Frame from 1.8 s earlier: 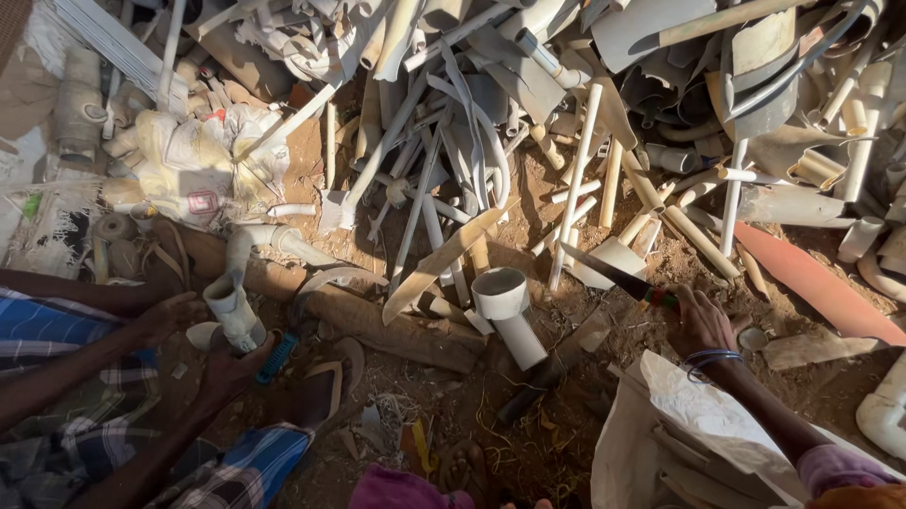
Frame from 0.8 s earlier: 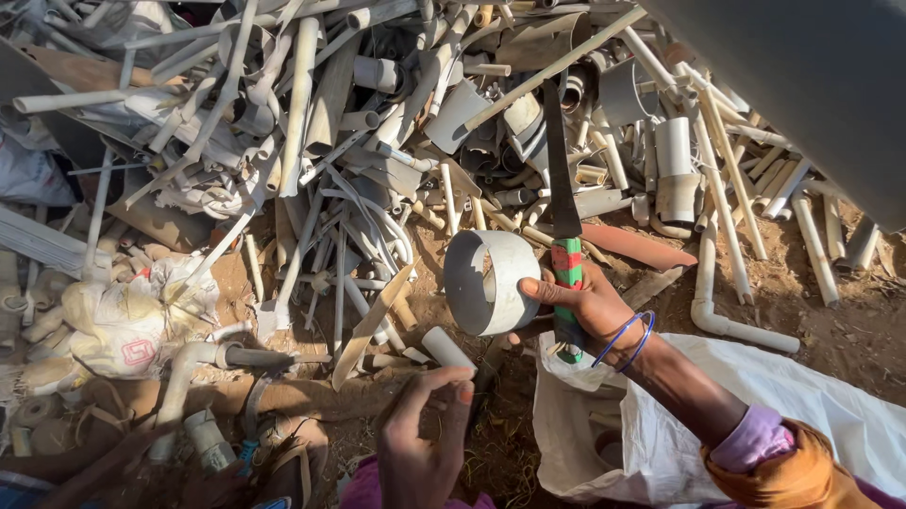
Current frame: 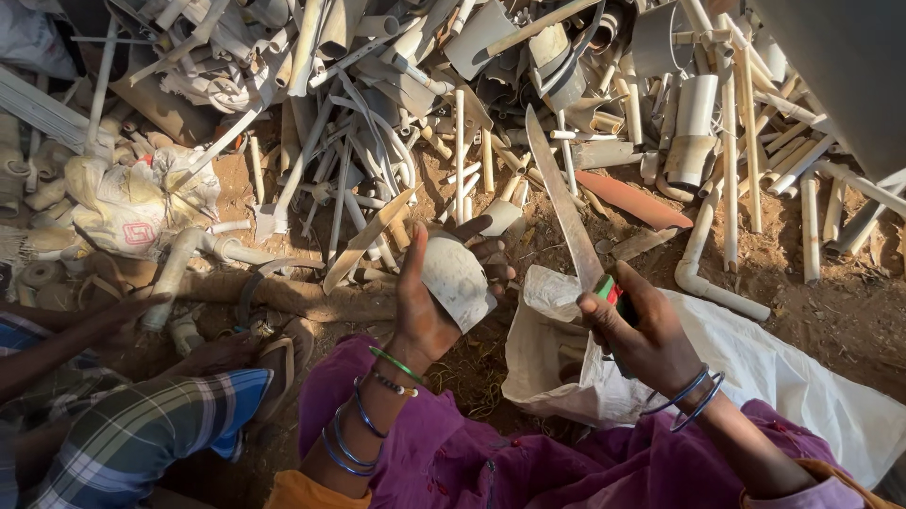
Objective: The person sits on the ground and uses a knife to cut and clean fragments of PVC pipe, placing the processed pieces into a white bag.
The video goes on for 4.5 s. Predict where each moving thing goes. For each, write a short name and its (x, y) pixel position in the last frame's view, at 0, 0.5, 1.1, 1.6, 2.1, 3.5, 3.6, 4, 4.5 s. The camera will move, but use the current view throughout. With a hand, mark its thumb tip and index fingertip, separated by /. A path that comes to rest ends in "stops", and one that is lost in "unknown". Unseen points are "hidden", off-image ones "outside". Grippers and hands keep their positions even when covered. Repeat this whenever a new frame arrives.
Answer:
short gray PVC pipe ring: (456, 281) (386, 310) (376, 315) (351, 289) (387, 270) (393, 266) (402, 265) (413, 268) (424, 280)
knife with green and red handle: (587, 263) (478, 299) (452, 304) (452, 304) (471, 309) (476, 315) (496, 293) (495, 274) (484, 307)
left hand: (410, 225)/(489, 224) (386, 275)/(466, 243) (385, 267)/(446, 276) (396, 271)/(451, 283) (421, 259)/(468, 279) (389, 254)/(465, 263) (400, 264)/(472, 252) (405, 255)/(461, 243) (389, 250)/(453, 254)
right hand: (584, 299)/(592, 307) (489, 315)/(492, 328) (466, 333)/(470, 320) (465, 334)/(469, 327) (477, 337)/(478, 310) (484, 339)/(496, 320) (500, 319)/(514, 287) (493, 305)/(509, 264) (491, 322)/(506, 315)

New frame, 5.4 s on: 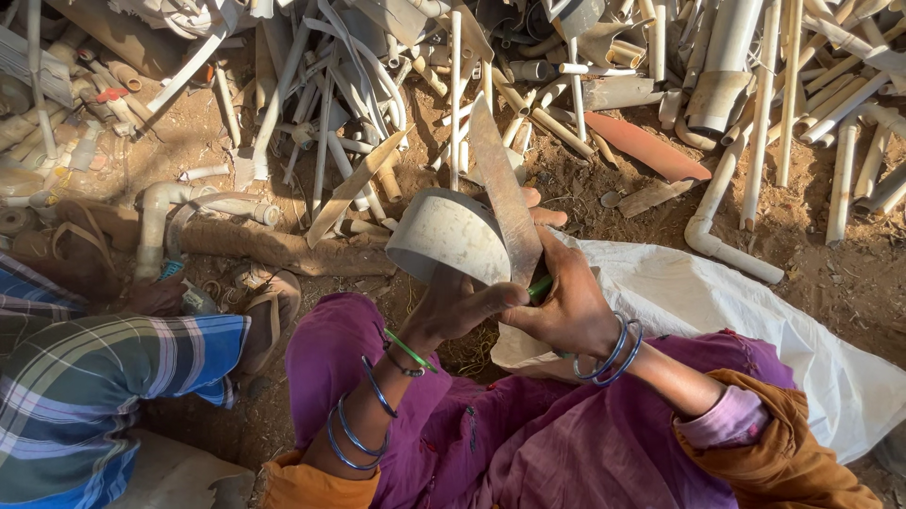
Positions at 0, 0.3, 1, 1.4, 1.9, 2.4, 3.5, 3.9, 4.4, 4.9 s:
short gray PVC pipe ring: (447, 238) (442, 240) (429, 233) (419, 227) (422, 223) (425, 238) (473, 212) (461, 219) (465, 213) (456, 227)
knife with green and red handle: (521, 243) (489, 242) (484, 247) (472, 235) (481, 240) (504, 230) (486, 239) (491, 262) (492, 267) (519, 252)
left hand: (519, 302)/(524, 215) (442, 207)/(495, 192) (490, 219)/(504, 230) (461, 200)/(480, 232) (459, 221)/(496, 244) (510, 246)/(520, 218) (519, 229)/(569, 240) (484, 262)/(558, 171) (436, 258)/(539, 157) (440, 211)/(510, 169)
right hand: (495, 308)/(507, 242) (493, 285)/(531, 221) (495, 288)/(509, 225) (484, 283)/(498, 241) (499, 284)/(508, 228) (514, 269)/(526, 226) (514, 289)/(530, 237) (505, 293)/(528, 281) (505, 299)/(524, 285) (520, 285)/(539, 229)

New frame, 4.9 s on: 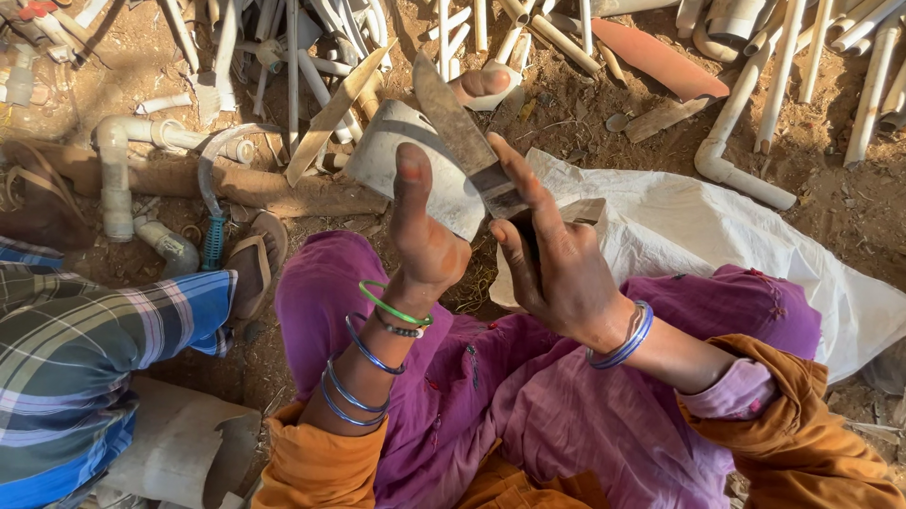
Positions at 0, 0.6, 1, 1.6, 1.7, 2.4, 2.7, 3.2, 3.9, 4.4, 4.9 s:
short gray PVC pipe ring: (422, 170) (424, 170) (431, 165) (427, 174) (420, 175) (424, 186) (403, 177) (384, 186) (386, 168) (387, 174) (363, 166)
knife with green and red handle: (501, 195) (468, 231) (473, 221) (476, 223) (477, 223) (474, 247) (531, 236) (478, 220) (482, 213) (476, 208) (546, 221)
left hand: (398, 151)/(483, 96) (306, 151)/(457, 174) (353, 120)/(460, 167) (371, 148)/(465, 163) (364, 182)/(400, 138) (301, 125)/(431, 57) (292, 120)/(396, 58) (297, 121)/(391, 70) (315, 115)/(376, 62) (318, 112)/(373, 67) (284, 102)/(349, 58)
right hand: (503, 232)/(522, 168) (480, 259)/(508, 243) (484, 250)/(509, 241) (487, 255)/(504, 234) (491, 260)/(511, 250) (492, 272)/(501, 255) (525, 237)/(529, 228) (494, 250)/(497, 235) (502, 244)/(493, 213) (484, 239)/(492, 227) (527, 235)/(529, 213)

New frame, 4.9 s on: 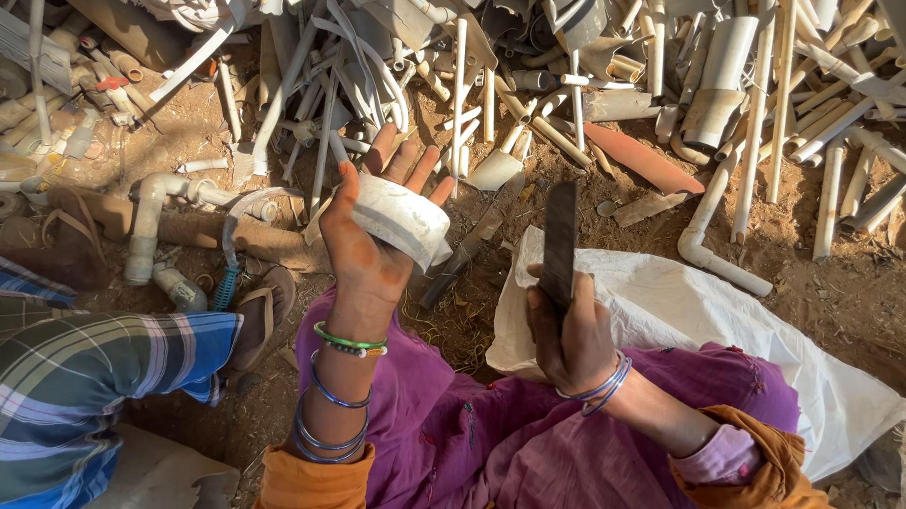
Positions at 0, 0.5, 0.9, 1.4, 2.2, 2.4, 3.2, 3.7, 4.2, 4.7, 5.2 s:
short gray PVC pipe ring: (396, 221) (426, 231) (430, 240) (434, 237) (430, 239) (425, 232) (431, 249) (441, 238) (437, 241) (424, 221) (424, 237)
knife with green and red handle: (556, 283) (508, 259) (456, 280) (480, 222) (478, 225) (456, 267) (484, 237) (456, 277) (461, 274) (466, 282) (483, 258)
left hand: (339, 163)/(395, 131) (382, 169)/(442, 150) (351, 181)/(440, 154) (364, 191)/(443, 167) (359, 197)/(420, 169) (342, 177)/(414, 144) (354, 200)/(429, 182) (350, 181)/(427, 206) (358, 176)/(441, 202) (365, 196)/(463, 211) (357, 210)/(442, 194)
right hand: (538, 294)/(542, 274) (511, 277)/(520, 269) (464, 294)/(489, 288) (477, 245)/(500, 242) (476, 246)/(499, 244) (463, 285)/(479, 265) (480, 260)/(504, 251) (459, 294)/(479, 277) (459, 296)/(481, 284) (472, 294)/(494, 291) (482, 283)/(504, 269)

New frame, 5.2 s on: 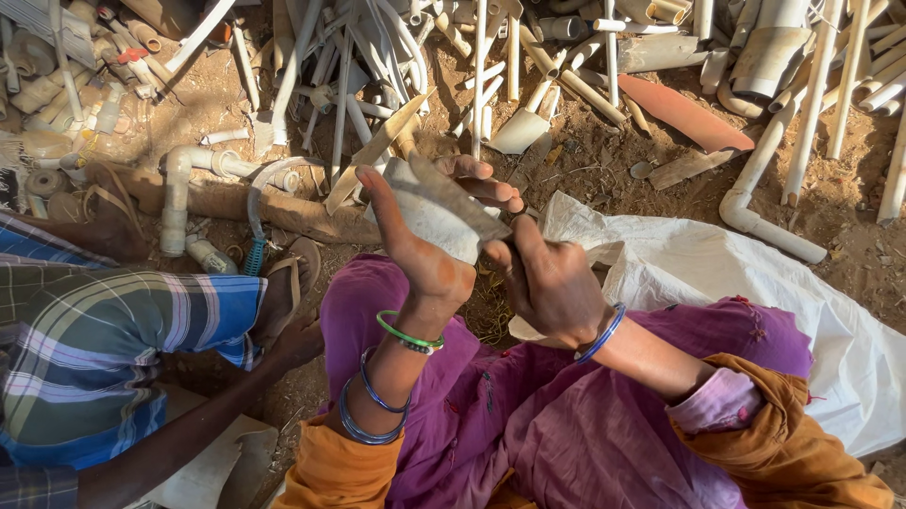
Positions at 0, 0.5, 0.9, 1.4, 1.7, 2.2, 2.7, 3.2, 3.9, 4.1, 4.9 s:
short gray PVC pipe ring: (430, 212) (411, 207) (417, 204) (423, 205) (455, 210) (452, 223) (458, 211) (442, 207) (443, 218) (455, 206) (433, 228)
knife with green and red handle: (493, 232) (514, 240) (498, 258) (519, 239) (517, 241) (534, 225) (557, 202) (501, 203) (517, 231) (496, 253) (514, 244)
left hand: (360, 186)/(448, 165) (365, 208)/(496, 149) (377, 213)/(510, 183) (436, 240)/(527, 211) (387, 164)/(520, 140) (361, 152)/(456, 113) (404, 149)/(487, 150) (446, 194)/(487, 157) (453, 212)/(505, 186) (474, 224)/(535, 197) (458, 252)/(467, 240)
right hand: (491, 259)/(515, 244) (514, 256)/(519, 245) (500, 269)/(518, 268) (521, 258)/(535, 228) (516, 258)/(526, 242) (503, 255)/(515, 262) (530, 224)/(544, 206) (506, 230)/(518, 196) (489, 281)/(520, 201) (488, 278)/(508, 238) (485, 283)/(539, 197)

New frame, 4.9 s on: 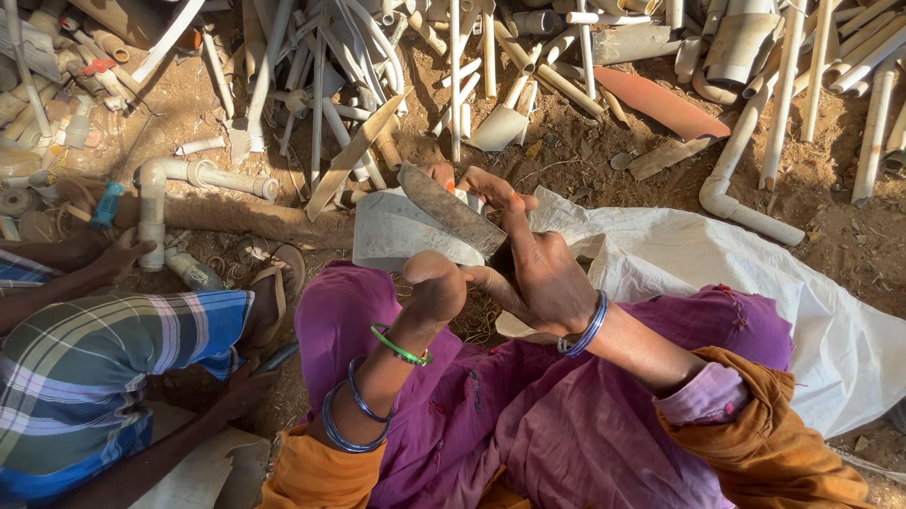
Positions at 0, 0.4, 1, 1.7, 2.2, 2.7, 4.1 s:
short gray PVC pipe ring: (413, 230) (409, 230) (426, 231) (410, 225) (422, 221) (422, 225) (394, 207)
knife with green and red handle: (491, 243) (484, 241) (488, 256) (466, 268) (516, 223) (485, 226) (539, 202)
left hand: (440, 253)/(449, 240) (434, 228)/(463, 224) (450, 249)/(460, 206) (456, 250)/(473, 229) (322, 190)/(427, 159) (323, 169)/(430, 129) (307, 149)/(373, 124)
right hand: (465, 283)/(514, 195) (465, 272)/(498, 210) (459, 277)/(486, 210) (456, 290)/(488, 221) (478, 243)/(535, 168) (480, 235)/(495, 224) (526, 208)/(535, 180)

